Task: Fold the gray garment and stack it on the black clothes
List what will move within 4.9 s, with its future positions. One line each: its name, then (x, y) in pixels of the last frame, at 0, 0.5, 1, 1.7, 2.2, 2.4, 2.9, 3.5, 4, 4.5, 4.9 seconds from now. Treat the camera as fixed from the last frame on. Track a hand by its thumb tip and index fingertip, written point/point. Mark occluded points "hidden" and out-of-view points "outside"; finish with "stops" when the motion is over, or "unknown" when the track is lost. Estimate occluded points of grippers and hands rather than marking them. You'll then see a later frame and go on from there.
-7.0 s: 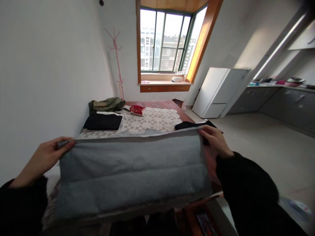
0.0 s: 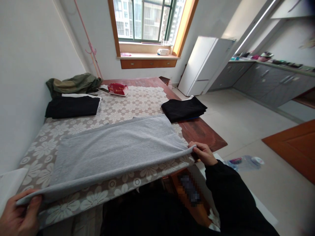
gray garment: (118, 152) (118, 161) (120, 146) (113, 147) (114, 146) (110, 147) (113, 153) (147, 139) (147, 139) (155, 121) (184, 94)
right hand: (193, 148)/(190, 152) (203, 148)/(200, 152) (168, 117)/(169, 118) (157, 136)/(152, 128) (157, 137)/(152, 128) (155, 137)/(150, 130) (150, 111)/(138, 120) (161, 132)/(159, 125) (160, 133)/(162, 130) (166, 103)/(167, 98) (190, 79)/(193, 77)

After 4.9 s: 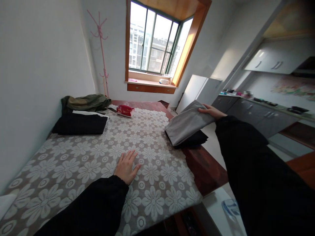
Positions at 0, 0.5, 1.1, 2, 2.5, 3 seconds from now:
gray garment: (187, 123) (188, 127) (190, 131) stops
black garment: (80, 125) (80, 125) (80, 125) (80, 125) (83, 123) (119, 154)
left hand: (138, 165)/(138, 155) (139, 165)/(138, 156) (139, 165)/(138, 156) (132, 158)/(132, 153) (101, 126)/(99, 127) (109, 158)/(109, 152)

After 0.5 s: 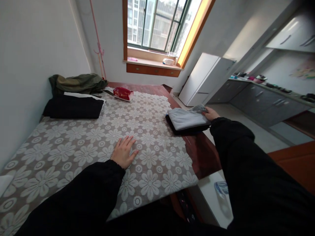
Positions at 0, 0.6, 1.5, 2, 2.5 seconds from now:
black garment: (74, 108) (74, 108) (74, 108) (75, 106) (116, 139)
left hand: (137, 150)/(136, 142) (137, 150)/(136, 141) (129, 143)/(130, 138) (94, 109)/(93, 110) (103, 143)/(104, 137)

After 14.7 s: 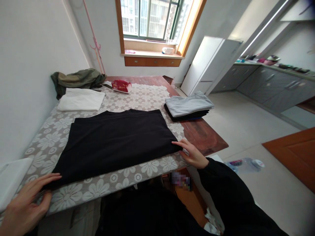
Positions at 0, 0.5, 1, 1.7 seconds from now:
black garment: (118, 143) (120, 144) (117, 133) (121, 132)
right hand: (179, 151)/(172, 143) (186, 147)/(182, 148) (173, 108)/(171, 109) (162, 117)/(158, 113)

